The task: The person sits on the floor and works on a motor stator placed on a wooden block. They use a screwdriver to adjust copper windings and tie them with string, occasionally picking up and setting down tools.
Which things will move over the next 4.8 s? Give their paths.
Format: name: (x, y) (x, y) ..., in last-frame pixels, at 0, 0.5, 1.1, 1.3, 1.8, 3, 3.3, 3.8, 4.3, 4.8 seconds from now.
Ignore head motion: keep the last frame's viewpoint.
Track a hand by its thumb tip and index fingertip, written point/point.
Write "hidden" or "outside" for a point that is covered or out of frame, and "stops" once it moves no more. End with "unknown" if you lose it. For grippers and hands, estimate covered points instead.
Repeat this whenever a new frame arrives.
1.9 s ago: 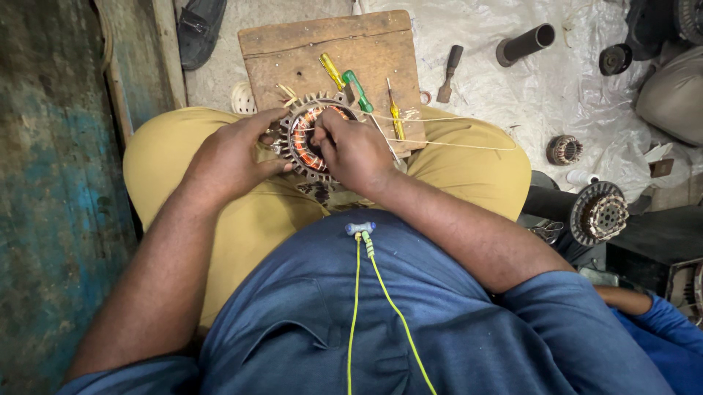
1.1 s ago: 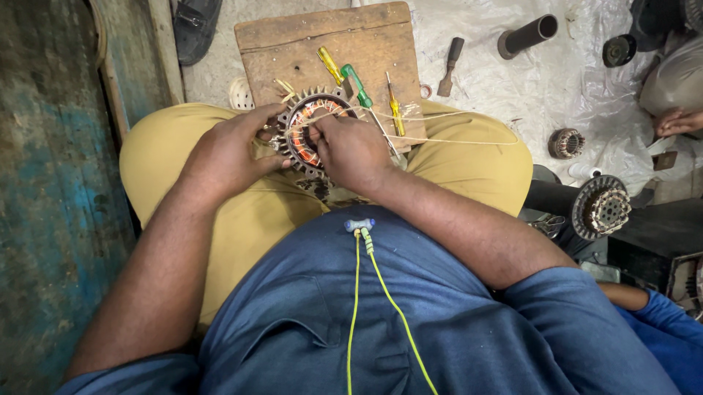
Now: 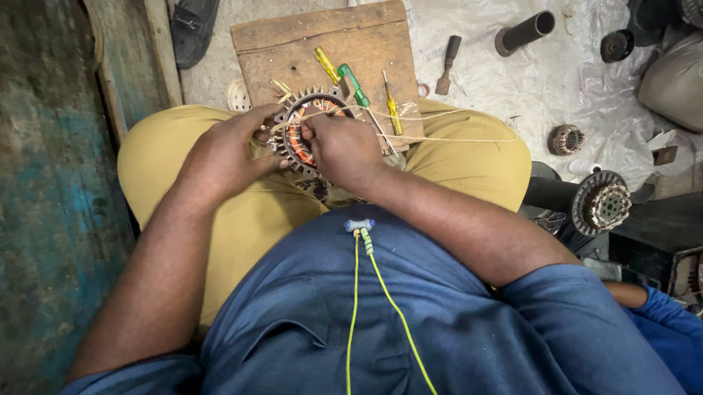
left hand: (284, 167)/(277, 103) (285, 166)/(278, 104) (284, 167)/(275, 103) (287, 167)/(278, 103) (286, 168)/(279, 104) (307, 152)/(304, 121) (315, 137)/(308, 124) (301, 117)/(295, 104) (292, 107)/(282, 86) (307, 121)/(301, 103)
right hand: (313, 134)/(310, 131) (305, 133)/(310, 133) (307, 134)/(307, 133) (313, 141)/(309, 136) (319, 151)/(310, 133) (310, 133)/(311, 120) (310, 129)/(306, 118) (318, 138)/(314, 120) (314, 141)/(315, 138) (312, 141)/(312, 142)

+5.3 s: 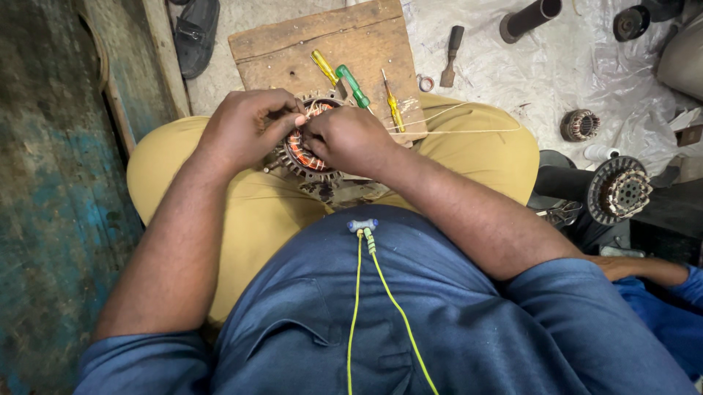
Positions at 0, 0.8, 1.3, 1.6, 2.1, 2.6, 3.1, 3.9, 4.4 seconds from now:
left hand: (302, 123)/(295, 109) (274, 120)/(272, 105) (270, 132)/(273, 113) (272, 133)/(275, 114) (283, 148)/(286, 126) (285, 144)/(281, 130) (288, 147)/(282, 127) (288, 140)/(282, 119) (286, 135)/(278, 121)

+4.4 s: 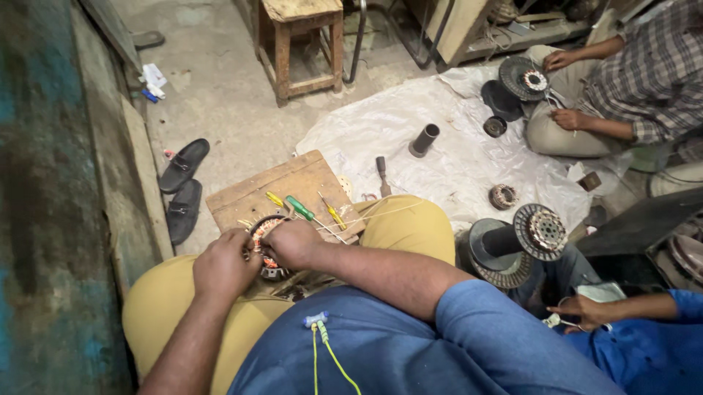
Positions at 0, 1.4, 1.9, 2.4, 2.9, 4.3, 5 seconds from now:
cream lacing string: (324, 227) (326, 231) (320, 230) (321, 230) (459, 159) (279, 205) (280, 217)
right hand: (268, 251)/(273, 251) (269, 252)/(269, 248) (280, 240)/(278, 235) (347, 215)/(345, 217) (598, 107)/(583, 114) (286, 248)/(265, 247) (289, 255)/(272, 257)

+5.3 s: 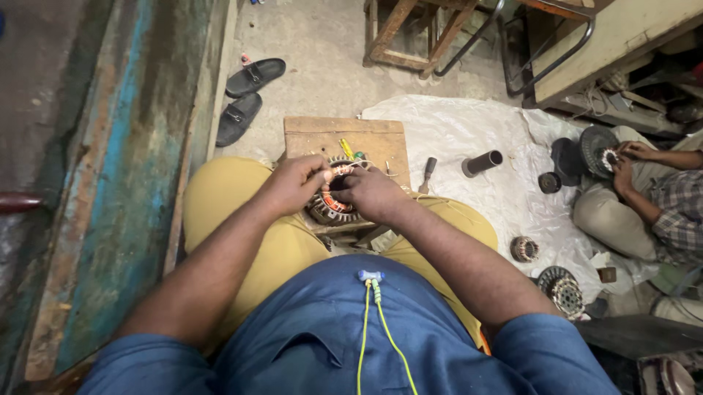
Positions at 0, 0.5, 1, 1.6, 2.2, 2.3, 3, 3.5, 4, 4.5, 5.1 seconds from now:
cream lacing string: (361, 163) (364, 162) (371, 162) (372, 163) (371, 162) (372, 160) (373, 159) (370, 158) (370, 157) (370, 158) (332, 185)
left hand: (329, 175)/(326, 175) (323, 160)/(321, 159) (318, 155)/(313, 150) (278, 156)/(275, 134) (311, 195)/(308, 167) (315, 197)/(310, 163) (318, 188)/(301, 185) (317, 187)/(299, 186) (316, 182)/(301, 183) (290, 163)/(279, 169) (216, 132)/(175, 127)
right hand: (355, 203)/(336, 198) (354, 204)/(338, 198) (354, 201)/(335, 194) (351, 201)/(333, 196) (350, 204)/(332, 196) (350, 204)/(332, 196) (350, 200)/(335, 191) (352, 202)/(333, 193) (349, 199)/(333, 195) (349, 201)/(330, 193) (384, 190)/(357, 174)

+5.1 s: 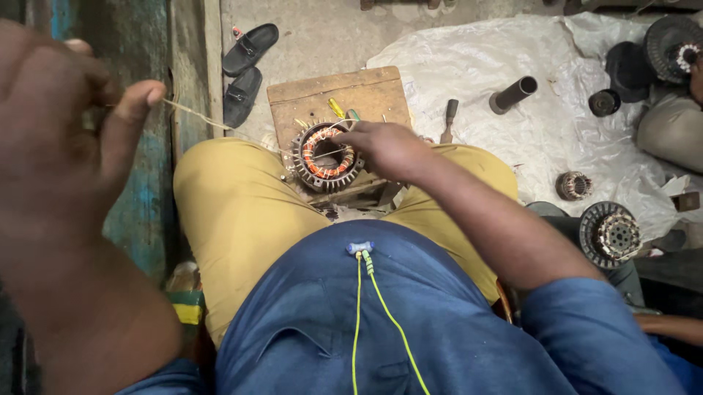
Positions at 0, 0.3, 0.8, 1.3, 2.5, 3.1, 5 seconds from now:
motor stator with copper windings: (327, 155) (327, 155) (327, 155) (327, 155) (317, 159) (312, 153) (318, 154)
cream lacing string: (297, 154) (302, 159) (300, 154) (311, 158) (324, 161) (364, 163) (317, 163)
left hand: (140, 118)/(92, 120) (124, 128)/(85, 128) (90, 116)/(69, 105) (116, 95)/(81, 51) (284, 153)/(281, 145) (283, 152)/(289, 148) unknown
right hand: (367, 151)/(336, 138) (469, 124)/(445, 98) (462, 201)/(444, 181) (409, 204)/(397, 182) (356, 168)/(347, 151) (440, 164)/(433, 152) (351, 189)/(353, 181)

